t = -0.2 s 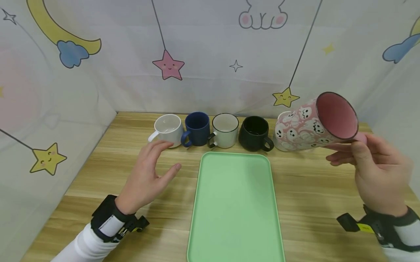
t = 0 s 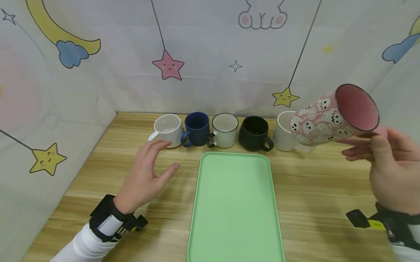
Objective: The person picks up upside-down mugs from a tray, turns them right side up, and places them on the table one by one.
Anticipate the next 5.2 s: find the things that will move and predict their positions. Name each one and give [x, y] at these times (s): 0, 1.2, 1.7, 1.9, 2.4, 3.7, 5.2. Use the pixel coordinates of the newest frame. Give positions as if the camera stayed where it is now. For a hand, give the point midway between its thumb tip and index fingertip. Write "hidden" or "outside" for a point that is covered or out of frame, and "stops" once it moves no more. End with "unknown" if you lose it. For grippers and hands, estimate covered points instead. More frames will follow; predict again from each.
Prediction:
pink patterned mug: [335, 116] [348, 119] [338, 126] [337, 127] [334, 130] [329, 133] [332, 134]
left hand: [172, 154] [170, 158] [170, 160] [170, 160] [171, 162] [171, 165] [173, 165]
right hand: [359, 131] [367, 127] [354, 131] [352, 132] [348, 134] [342, 137] [345, 141]

